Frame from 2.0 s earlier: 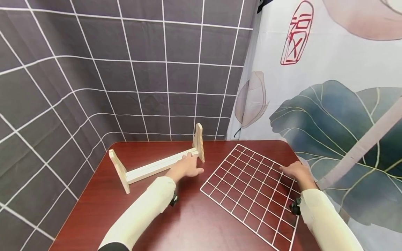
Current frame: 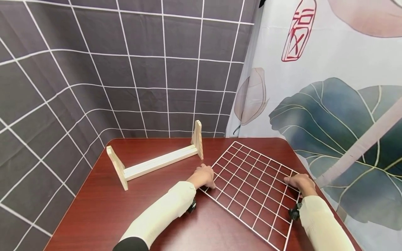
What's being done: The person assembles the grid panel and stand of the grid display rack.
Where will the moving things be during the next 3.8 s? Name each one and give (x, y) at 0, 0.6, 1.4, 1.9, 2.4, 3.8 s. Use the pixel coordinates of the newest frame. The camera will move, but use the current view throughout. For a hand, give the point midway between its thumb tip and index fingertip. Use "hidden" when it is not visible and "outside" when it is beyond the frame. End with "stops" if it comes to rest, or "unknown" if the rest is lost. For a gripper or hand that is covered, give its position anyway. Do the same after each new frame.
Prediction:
white wire grid panel: (252, 183) (251, 177) (249, 165) (249, 155) (246, 144) (236, 124)
left hand: (213, 182) (212, 177) (208, 172) (207, 168) (204, 162) (192, 146)
right hand: (295, 181) (300, 170) (302, 146) (301, 132) (299, 120) (293, 99)

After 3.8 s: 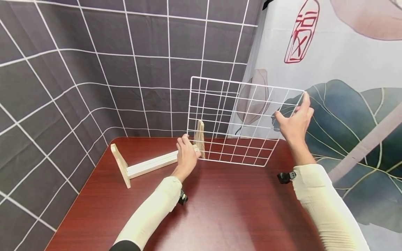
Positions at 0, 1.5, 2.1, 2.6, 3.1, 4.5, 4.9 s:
white wire grid panel: (238, 124) (239, 121) (242, 120) (244, 119) (247, 117) stops
left hand: (195, 145) (197, 144) (199, 145) (201, 142) (189, 137) (114, 150) (114, 150)
right hand: (295, 100) (252, 117) (254, 113) (257, 112) stops

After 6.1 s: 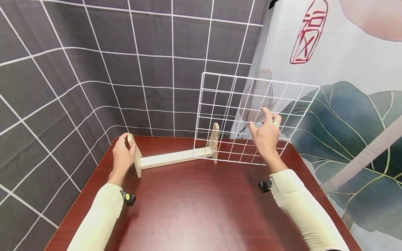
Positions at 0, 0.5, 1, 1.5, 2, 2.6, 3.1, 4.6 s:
white wire grid panel: (248, 121) (247, 121) (247, 121) (246, 121) (246, 121) (245, 120) (241, 104) (229, 89)
wooden rack stand: (177, 158) (185, 156) (193, 156) (202, 157) (209, 157) stops
left hand: (132, 139) (143, 136) (154, 134) (165, 132) (173, 132) (179, 133) stops
right hand: (259, 115) (258, 115) (257, 115) (256, 115) (256, 116) (256, 114) (252, 96) (238, 79)

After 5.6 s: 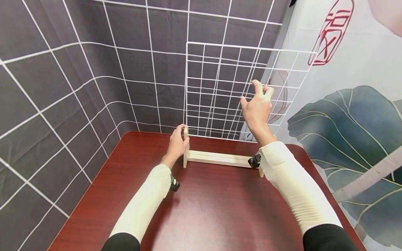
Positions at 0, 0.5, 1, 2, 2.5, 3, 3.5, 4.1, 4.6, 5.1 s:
white wire grid panel: (241, 97) (240, 101) (239, 105) (239, 107) (239, 108) (238, 108) (238, 109) stops
left hand: (189, 132) (189, 132) (189, 132) (197, 83) (198, 80) (197, 80) (198, 80) (198, 80) (198, 80) (197, 84)
right hand: (251, 88) (250, 92) (249, 96) (249, 100) (249, 100) (254, 99) (294, 91) (297, 88) (298, 88) (295, 91)

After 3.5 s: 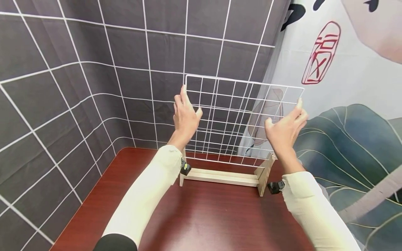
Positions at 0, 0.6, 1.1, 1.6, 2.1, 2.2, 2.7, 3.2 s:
white wire grid panel: (235, 125) (235, 125) (235, 125) (234, 127) (233, 131) (233, 132) (232, 137) hidden
left hand: (194, 96) (194, 96) (194, 96) (194, 100) (193, 105) (193, 106) (193, 111) unknown
right hand: (288, 107) (292, 105) (292, 104) (290, 107) (287, 111) (287, 112) (285, 118) unknown

